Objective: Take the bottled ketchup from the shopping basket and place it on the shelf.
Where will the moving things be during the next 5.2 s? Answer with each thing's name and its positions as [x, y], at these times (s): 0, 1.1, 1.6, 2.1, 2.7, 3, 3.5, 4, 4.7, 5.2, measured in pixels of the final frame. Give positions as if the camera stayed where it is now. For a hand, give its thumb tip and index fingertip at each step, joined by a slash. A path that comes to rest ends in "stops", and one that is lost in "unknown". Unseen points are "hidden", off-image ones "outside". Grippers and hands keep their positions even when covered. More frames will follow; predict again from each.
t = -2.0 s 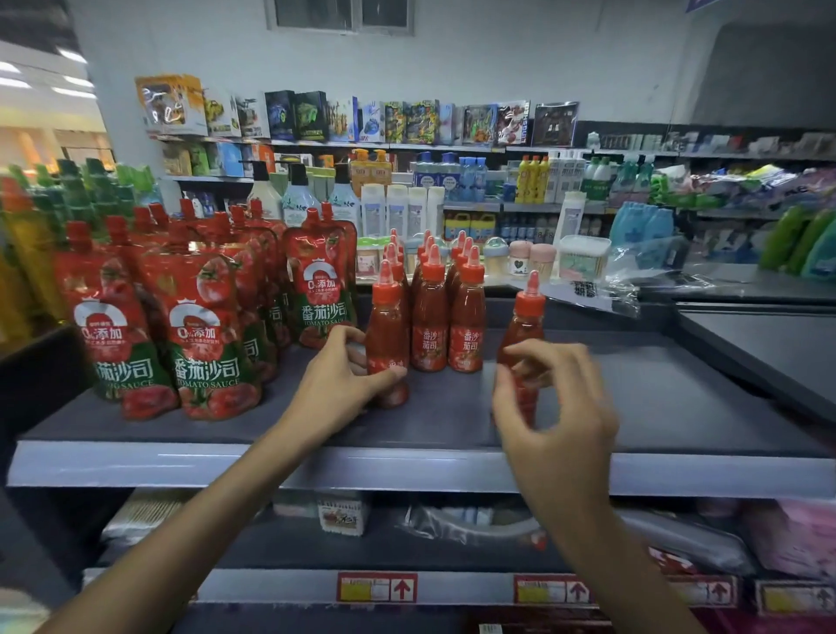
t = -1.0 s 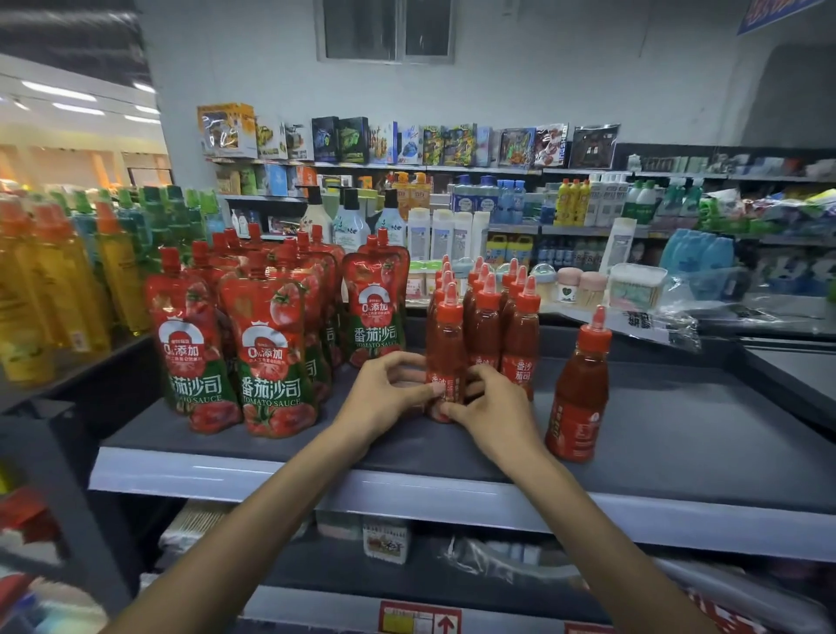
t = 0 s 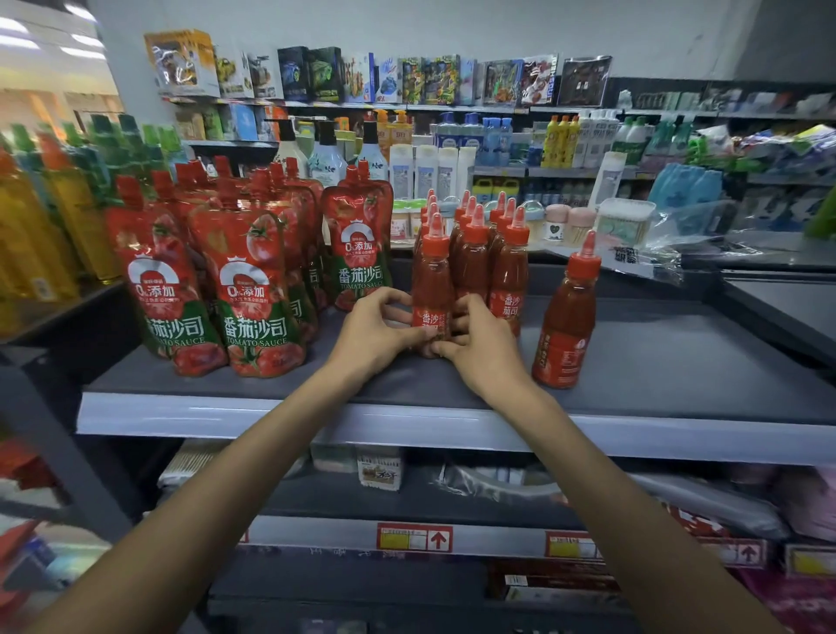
red ketchup squeeze bottle: [432, 295] [432, 299] [432, 299] [434, 299] [432, 296] [433, 296] [432, 299] [431, 299] [478, 307] hidden
red ketchup squeeze bottle: [566, 324] [567, 322] [543, 318] [521, 315] [479, 295] [477, 295] [476, 298] [475, 297] [521, 309] hidden
left hand: [434, 332]/[414, 308] [560, 380]/[538, 321] [534, 375]/[521, 336] [461, 355]/[428, 339] [456, 341]/[421, 322] [446, 343]/[418, 323] [439, 336]/[420, 316] [439, 338]/[418, 323] [532, 417]/[522, 390] outside
right hand: [429, 349]/[446, 316] [591, 316]/[597, 309] [548, 334]/[563, 309] [500, 365]/[528, 330] [464, 344]/[489, 319] [457, 350]/[486, 322] [459, 349]/[481, 320] [460, 349]/[482, 321] [710, 473]/[717, 433] outside

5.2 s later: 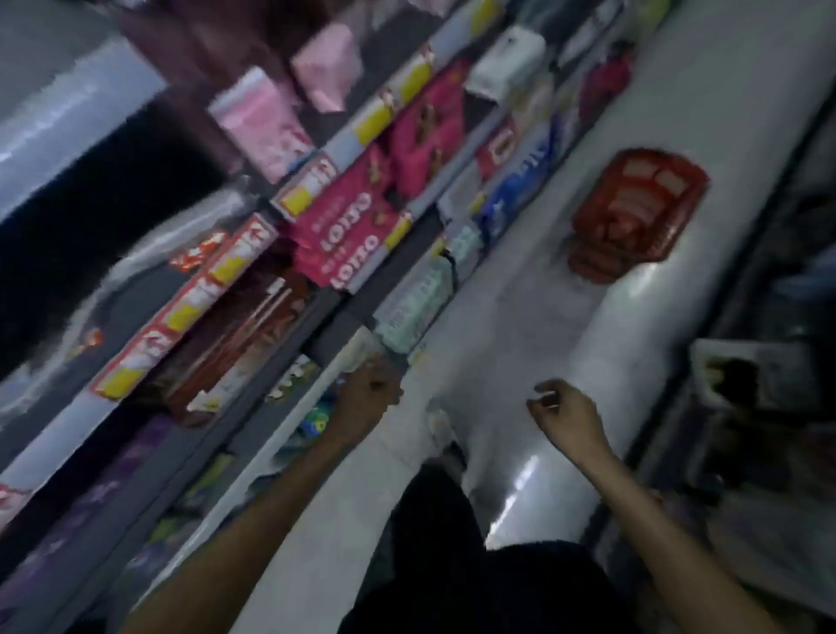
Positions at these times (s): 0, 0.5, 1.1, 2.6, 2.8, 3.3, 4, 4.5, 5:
red ketchup squeeze bottle: hidden hidden hidden [616, 234] [626, 225] [625, 178] [612, 195] [678, 110] [677, 18]
red ketchup squeeze bottle: hidden hidden hidden [608, 222] [608, 222] [608, 222] [608, 228] [724, 99] outside
left hand: [384, 385]/[390, 381] [509, 338]/[507, 337] [622, 200]/[615, 207] [603, 203]/[600, 188] [615, 194]/[611, 184] [633, 170]/[627, 175] [619, 186]/[616, 192] [690, 92]/[686, 107] outside/[686, 20]
right hand: [528, 405]/[533, 395] [685, 442]/[683, 460] [739, 257]/[737, 267] [612, 239]/[620, 244] [619, 226]/[620, 234] [646, 204]/[641, 201] [601, 230]/[605, 238] [713, 108]/[720, 101] outside

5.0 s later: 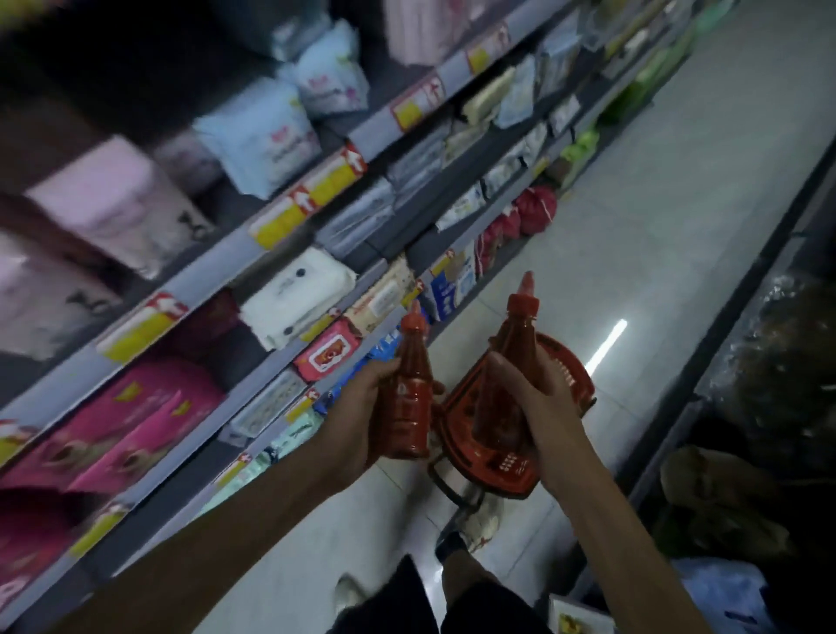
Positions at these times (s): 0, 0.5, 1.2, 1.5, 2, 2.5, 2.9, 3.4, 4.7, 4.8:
red ketchup squeeze bottle: [408, 392] outside hidden hidden hidden hidden hidden hidden hidden hidden
red ketchup squeeze bottle: [507, 373] outside hidden hidden hidden hidden hidden hidden hidden hidden
left hand: [400, 363]/[432, 382] outside unknown

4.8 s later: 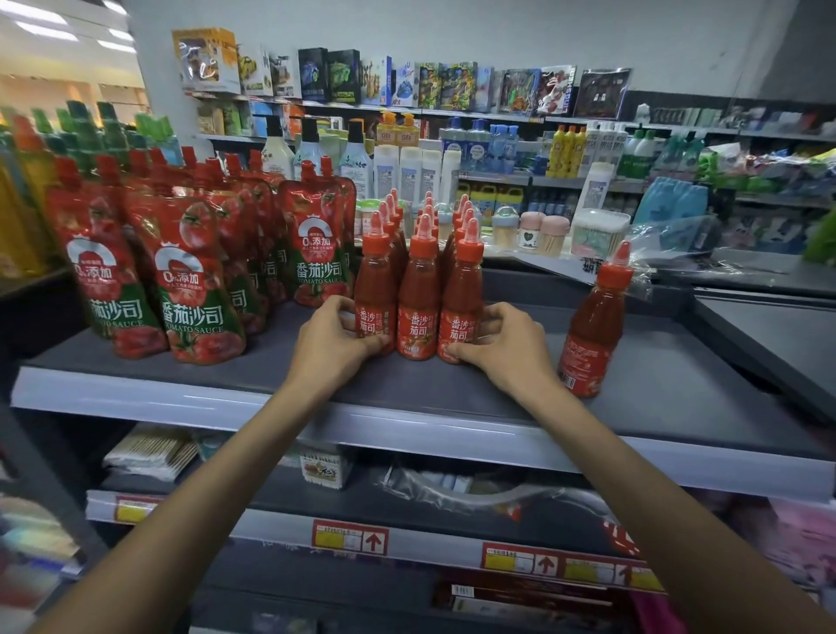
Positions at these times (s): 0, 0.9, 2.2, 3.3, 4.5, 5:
red ketchup squeeze bottle: [593, 332] [593, 332] [593, 332] [385, 315] [351, 316] [364, 319]
left hand: [390, 339]/[363, 315] [419, 334]/[362, 312] [587, 359]/[563, 314] [418, 276]/[389, 273] [382, 280]/[358, 276] [364, 348]/[351, 314]
right hand: [445, 351]/[470, 322] [427, 341]/[476, 320] [585, 374]/[636, 342] [379, 367]/[407, 325] [324, 361]/[366, 320] [344, 374]/[366, 338]

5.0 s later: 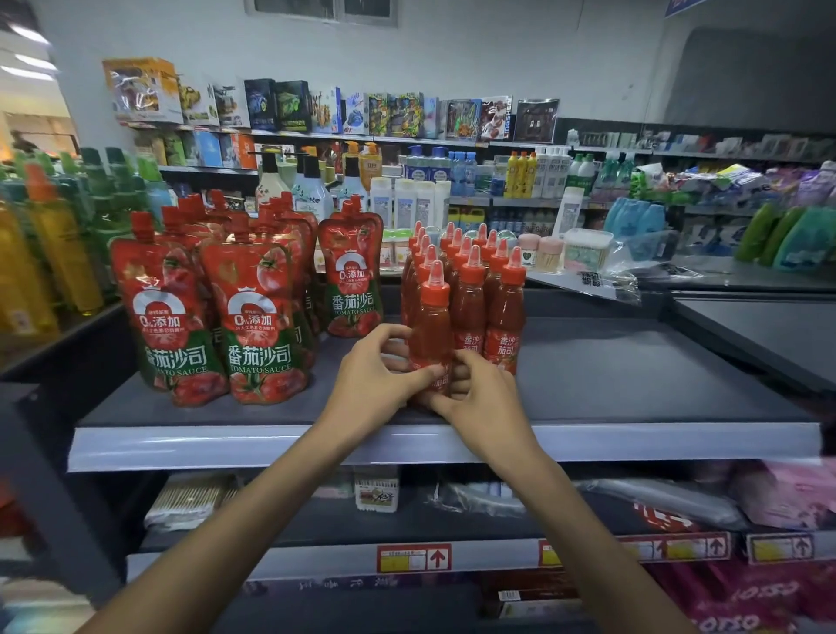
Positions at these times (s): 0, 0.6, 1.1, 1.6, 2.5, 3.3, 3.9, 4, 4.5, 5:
left hand: [443, 370]/[421, 340] [435, 377]/[418, 350] [430, 376]/[415, 347] [429, 376]/[413, 347] outside outside outside outside outside outside
right hand: [417, 397]/[432, 361] [426, 399]/[443, 370] [423, 394]/[445, 367] [425, 396]/[444, 366] outside outside outside outside outside outside

